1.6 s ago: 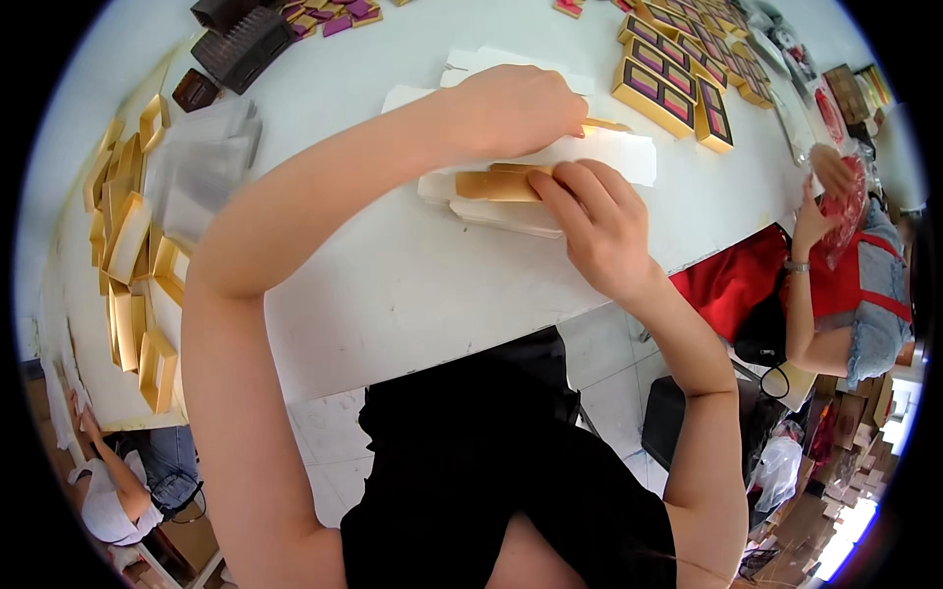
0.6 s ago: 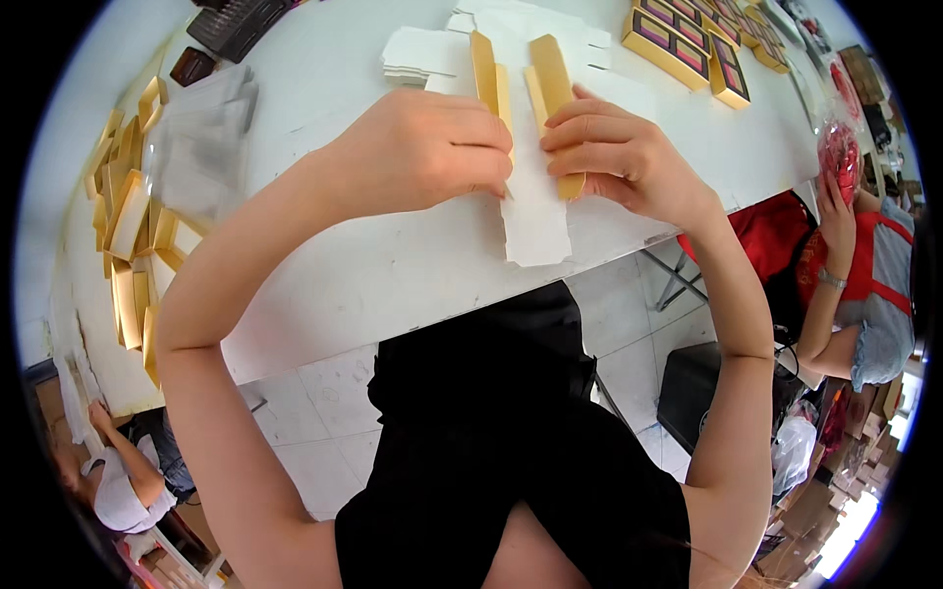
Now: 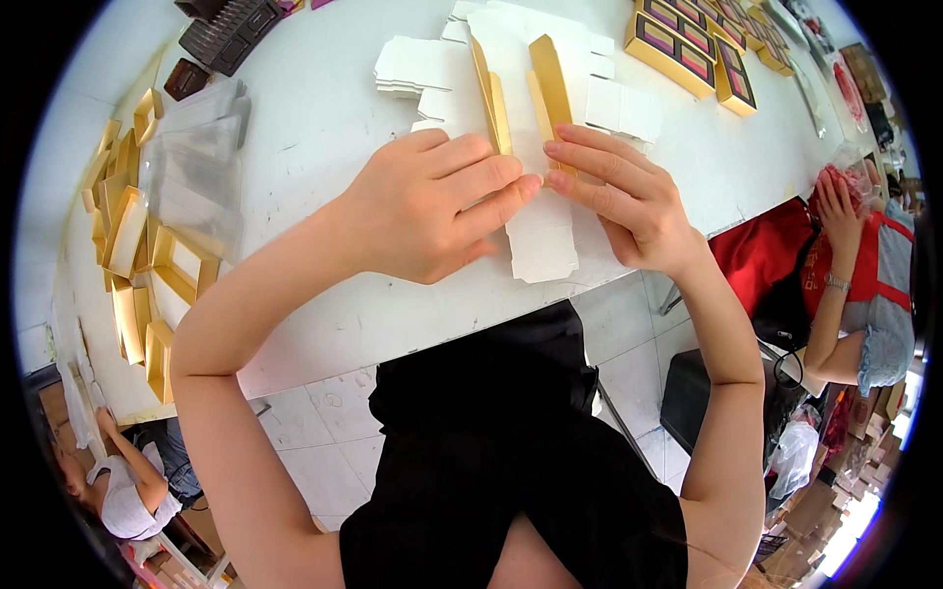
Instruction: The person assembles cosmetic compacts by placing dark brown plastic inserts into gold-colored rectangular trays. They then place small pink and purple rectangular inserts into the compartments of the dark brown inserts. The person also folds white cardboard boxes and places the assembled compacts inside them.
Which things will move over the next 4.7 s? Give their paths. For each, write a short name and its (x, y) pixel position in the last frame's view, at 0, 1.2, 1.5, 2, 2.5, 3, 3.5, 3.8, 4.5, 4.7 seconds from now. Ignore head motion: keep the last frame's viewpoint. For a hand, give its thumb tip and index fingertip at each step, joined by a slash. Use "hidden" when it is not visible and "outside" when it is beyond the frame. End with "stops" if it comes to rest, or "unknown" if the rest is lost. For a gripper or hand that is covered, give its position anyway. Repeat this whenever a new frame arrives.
gold and white cardboard box: (528, 140) (532, 119) (516, 122) (516, 114) (542, 148) (542, 156) (565, 111) (568, 103) (556, 103) (521, 97)
left hand: (503, 206)/(528, 184) (533, 94)/(526, 87) (516, 88)/(507, 78) (502, 87)/(510, 70) (449, 140)/(500, 152) (472, 182)/(504, 171) (509, 184)/(522, 174) (508, 196)/(525, 170) (519, 43)/(549, 33) (495, 63)/(519, 49)
right hand: (594, 194)/(554, 173) (526, 172)/(531, 169) (557, 181)/(570, 169) (578, 151)/(573, 116) (609, 126)/(596, 112) (563, 222)/(573, 202) (560, 205)/(551, 175) (574, 214)/(542, 174) (526, 174)/(527, 168) (522, 179)/(536, 173)

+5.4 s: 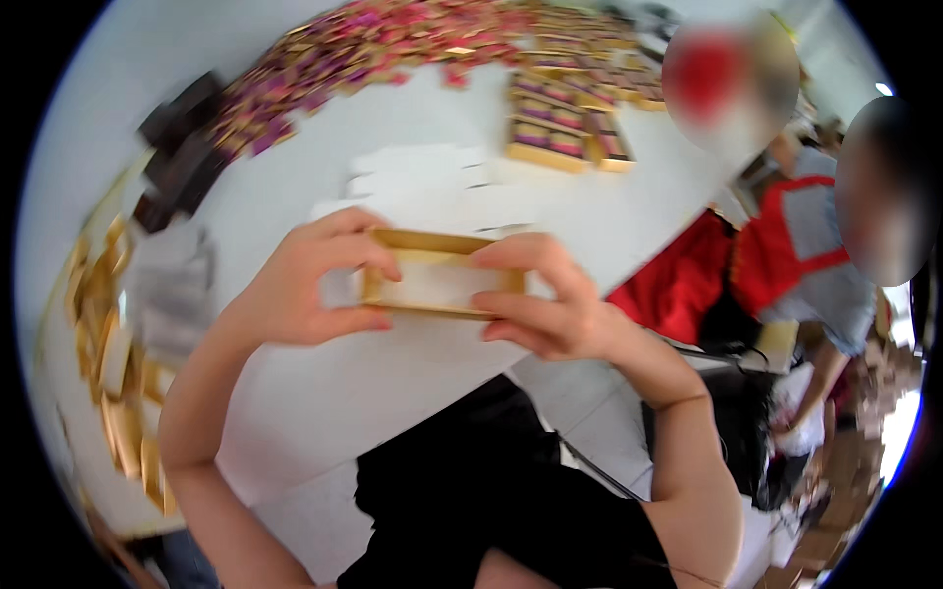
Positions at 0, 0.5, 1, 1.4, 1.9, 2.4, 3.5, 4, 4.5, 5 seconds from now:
gold and white cardboard box: (442, 274) (257, 183) (250, 196) stops
gold and white cardboard box: (420, 191) (420, 191) (411, 231) (416, 225) (433, 214) (412, 222) (422, 270) (425, 268) (429, 252) (445, 228)
left hand: (378, 313)/(383, 265) (268, 231)/(235, 223) (409, 312)/(415, 264) (408, 217)/(408, 214) (392, 238)/(406, 209) (412, 263)/(410, 249) (450, 229)/(432, 222) (438, 224)/(452, 210) (438, 232)/(450, 213) (381, 256)/(399, 249)
right hand: (484, 340)/(476, 292) (464, 298)/(450, 246) (483, 289)/(461, 260) (459, 221)/(452, 190) (442, 262)/(426, 242) (455, 256)/(435, 247) (485, 314)/(480, 308) (469, 304)/(453, 288) (460, 264)/(441, 258) (494, 274)/(477, 258)

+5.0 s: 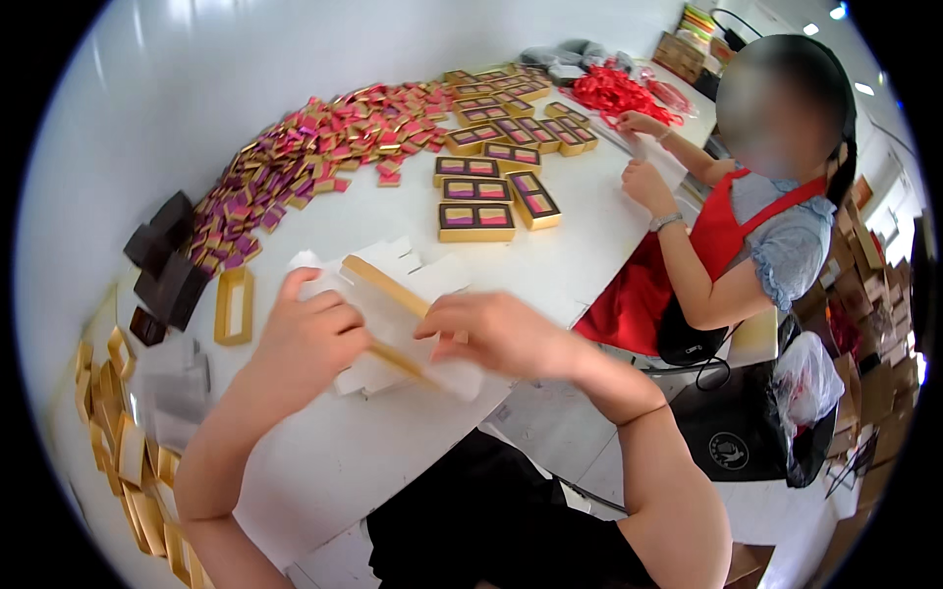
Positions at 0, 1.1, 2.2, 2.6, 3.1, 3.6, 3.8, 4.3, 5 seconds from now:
gold and white cardboard box: (386, 321) (367, 314) (392, 335) (384, 333) (379, 323) (359, 329) (367, 313) (373, 325) (380, 347)
left hand: (348, 349)/(361, 342) (367, 350)/(345, 339) (381, 391)/(386, 386) (388, 391)/(388, 385) (399, 386)/(393, 373) (364, 351)/(366, 345) (368, 343)/(370, 339) (370, 361)/(387, 289) (334, 363)/(357, 337)
right hand: (446, 349)/(427, 338) (381, 354)/(383, 345) (421, 399)/(429, 385) (411, 389)/(418, 378) (444, 361)/(407, 349) (418, 370)/(383, 322) (410, 366)/(387, 344) (393, 370)/(393, 361) (442, 319)/(426, 308)

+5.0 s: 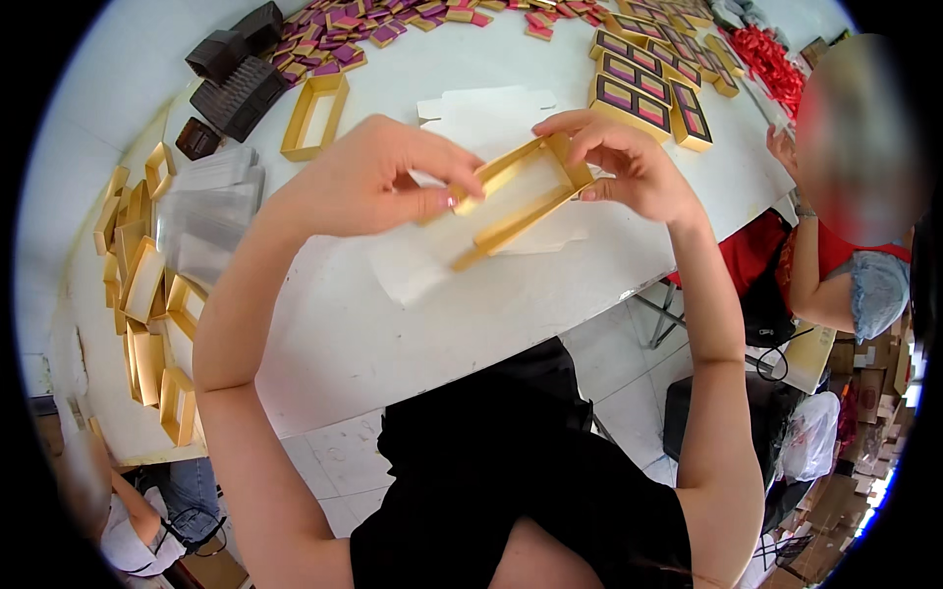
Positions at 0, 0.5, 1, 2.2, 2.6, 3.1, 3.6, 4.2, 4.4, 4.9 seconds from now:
gold and white cardboard box: (315, 116) (315, 116) (315, 116) (315, 116) (315, 116) (315, 116) (315, 116) (315, 116) (315, 116) (292, 119)
gold and white cardboard box: (504, 200) (518, 200) (531, 177) (542, 164) (523, 167) (540, 156) (520, 158) (514, 166) (512, 168) (343, 93)
left hand: (442, 204)/(483, 180) (477, 226)/(482, 214) (497, 212)/(498, 204) (516, 147)/(527, 104) (462, 167)/(520, 121) (505, 161)/(494, 90) (493, 191)/(488, 101) (467, 152)/(497, 125) (470, 147)/(504, 130) (312, 93)/(322, 76)
right hand: (579, 194)/(571, 175) (549, 243)/(556, 221) (544, 221)/(555, 217) (541, 214)/(551, 201) (548, 231)/(559, 214) (584, 196)/(583, 176) (567, 200)/(568, 128) (563, 132)/(535, 121) (565, 129)/(543, 131) (557, 244)/(546, 191)

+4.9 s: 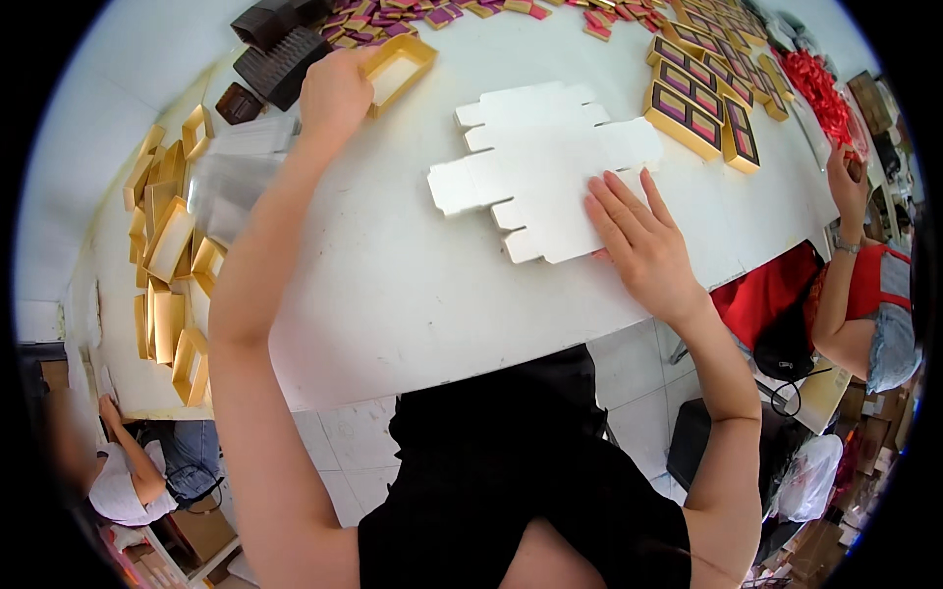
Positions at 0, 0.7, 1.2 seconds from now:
gold and white cardboard box: (342, 92) (304, 94) (322, 110)
left hand: (363, 69)/(374, 53) (391, 80)/(386, 61) (543, 164)/(543, 141)
right hand: (598, 251)/(594, 195) (624, 207)/(618, 199) (589, 202)/(573, 177)

